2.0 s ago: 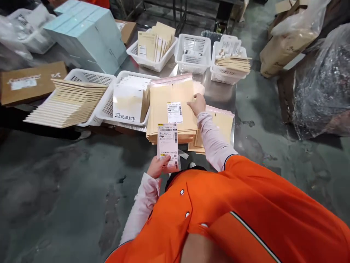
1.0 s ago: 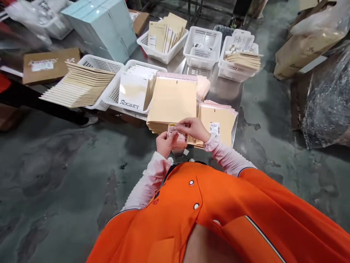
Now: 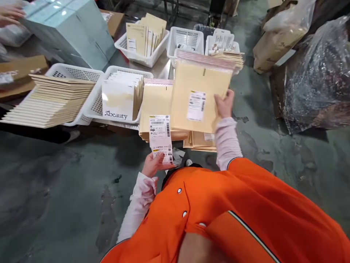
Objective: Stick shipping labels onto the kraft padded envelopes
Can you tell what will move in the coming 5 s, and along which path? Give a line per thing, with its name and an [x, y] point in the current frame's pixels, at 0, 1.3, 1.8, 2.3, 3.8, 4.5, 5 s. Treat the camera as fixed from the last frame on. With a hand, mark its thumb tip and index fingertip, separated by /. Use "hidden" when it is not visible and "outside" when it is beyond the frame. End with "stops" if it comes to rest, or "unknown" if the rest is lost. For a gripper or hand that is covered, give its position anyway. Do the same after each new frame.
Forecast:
strip of shipping labels on pink backing: [161, 139] [167, 135] [158, 146] [163, 139] [165, 134] [152, 143] [183, 139]
kraft padded envelope: [200, 95] [214, 125] [214, 125] [214, 125] hidden hidden hidden
kraft padded envelope: [156, 104] [156, 104] [167, 101] [185, 98] [206, 132] [206, 132] hidden
kraft padded envelope: hidden hidden hidden [151, 111] [151, 111] [210, 101] [214, 128]
left hand: [165, 152]/[165, 152] [173, 150]/[171, 149] [163, 155]/[163, 154] [167, 147]/[166, 146] [174, 147]/[171, 144] [162, 156]/[161, 154] [185, 148]/[182, 153]
right hand: [214, 98]/[221, 92] [162, 104]/[164, 99] [184, 101]/[190, 91] [199, 96]/[204, 92] [159, 109]/[162, 108] [219, 102]/[222, 99] [184, 145]/[180, 134]

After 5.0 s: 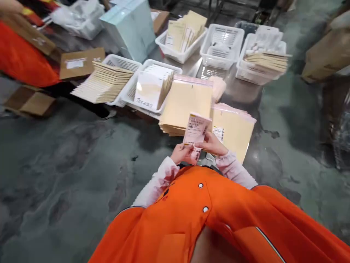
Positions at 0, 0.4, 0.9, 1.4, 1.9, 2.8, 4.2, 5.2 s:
strip of shipping labels on pink backing: [195, 136] [194, 142] [189, 130] [174, 124] [177, 123] [180, 125] [176, 123] [183, 146]
right hand: [194, 142]/[194, 131] [189, 143]/[191, 143] [183, 131]/[187, 131] [166, 124]/[173, 126] [169, 123]/[176, 124] [173, 124]/[179, 128] [167, 122]/[172, 123] [181, 136]/[182, 136]

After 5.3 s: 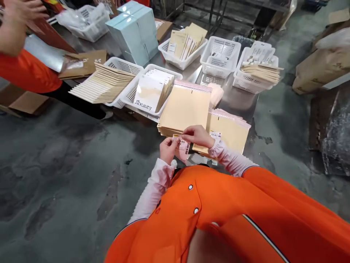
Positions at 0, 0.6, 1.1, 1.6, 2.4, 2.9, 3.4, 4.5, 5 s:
strip of shipping labels on pink backing: [183, 147] [178, 148] [173, 136] [176, 129] [186, 140] [172, 151] [172, 135] [181, 134] [172, 136]
kraft padded envelope: [186, 107] [186, 107] [187, 107] [224, 104] [228, 132] [228, 132] hidden hidden hidden
kraft padded envelope: hidden hidden hidden [186, 104] [186, 104] [186, 104] [229, 116] [228, 131] [228, 131]
left hand: [182, 137]/[177, 142] [182, 153]/[179, 154] [177, 145]/[174, 145] [180, 138]/[177, 139] [184, 129]/[178, 138] [176, 153]/[173, 153] [173, 141]/[172, 144] [182, 150]/[180, 147] [175, 149]/[174, 147]
right hand: [179, 138]/[181, 139] [188, 102]/[194, 99] [196, 108]/[210, 102] [248, 119]/[256, 112] [182, 129]/[184, 129] [192, 106]/[204, 98] [242, 119]/[250, 115] [187, 103]/[191, 99] [199, 105]/[205, 99]

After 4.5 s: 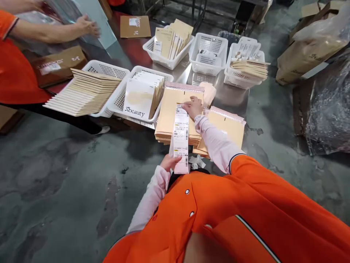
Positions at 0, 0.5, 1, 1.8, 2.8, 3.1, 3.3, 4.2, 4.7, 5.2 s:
strip of shipping labels on pink backing: [180, 140] [172, 143] [176, 136] [192, 150] [170, 156] [170, 143] [176, 142] [177, 141] [170, 149] [185, 144]
kraft padded envelope: [179, 110] [182, 110] [224, 127] [231, 130] [231, 130] [231, 130] hidden hidden hidden hidden
kraft padded envelope: hidden hidden [183, 111] [183, 111] [183, 111] [208, 121] [225, 127] [226, 127] [226, 127] hidden
kraft padded envelope: hidden hidden hidden hidden hidden [180, 111] [180, 111] [180, 111] [184, 105] [223, 134]
left hand: [184, 157]/[181, 153] [177, 157]/[174, 154] [184, 152]/[180, 148] [193, 141]/[187, 138] [174, 162]/[172, 161] [172, 151]/[170, 150] [177, 148]/[175, 151] [182, 147]/[178, 145] [174, 154]/[171, 154] [187, 145]/[183, 151]
right hand: [182, 106]/[186, 101] [195, 107]/[200, 100] [236, 127]/[246, 124] [186, 147]/[184, 141] [189, 112]/[202, 106] unknown

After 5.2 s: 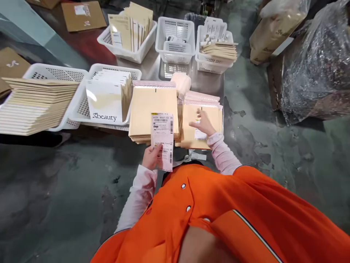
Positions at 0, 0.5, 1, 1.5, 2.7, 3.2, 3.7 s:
strip of shipping labels on pink backing: [162, 141] [163, 145] [154, 153] [152, 141] [160, 145] [157, 146] [146, 170]
kraft padded envelope: [154, 107] [154, 107] [154, 107] [157, 108] [198, 121] stops
left hand: [163, 142]/[163, 148] [157, 133]/[154, 143] [157, 155]/[155, 158] [156, 145]/[153, 147] [159, 138]/[153, 148] [141, 154]/[155, 159] [138, 155]/[145, 164]
right hand: [187, 126]/[190, 116] [157, 134]/[159, 134] [160, 105]/[168, 91] [167, 104]/[180, 96] [158, 139]/[160, 136] [155, 105]/[156, 100] [163, 112]/[174, 105]

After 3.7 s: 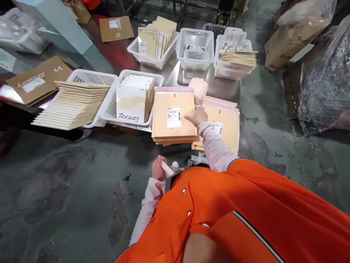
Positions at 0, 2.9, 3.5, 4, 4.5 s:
strip of shipping labels on pink backing: [167, 169] [334, 243] [304, 140] [300, 130] [315, 75]
left hand: [161, 154]/[165, 164] outside unknown
right hand: [182, 115]/[192, 108] outside/[334, 239] [324, 192]/[313, 184] [310, 124]/[312, 121] [345, 61]/[319, 71]

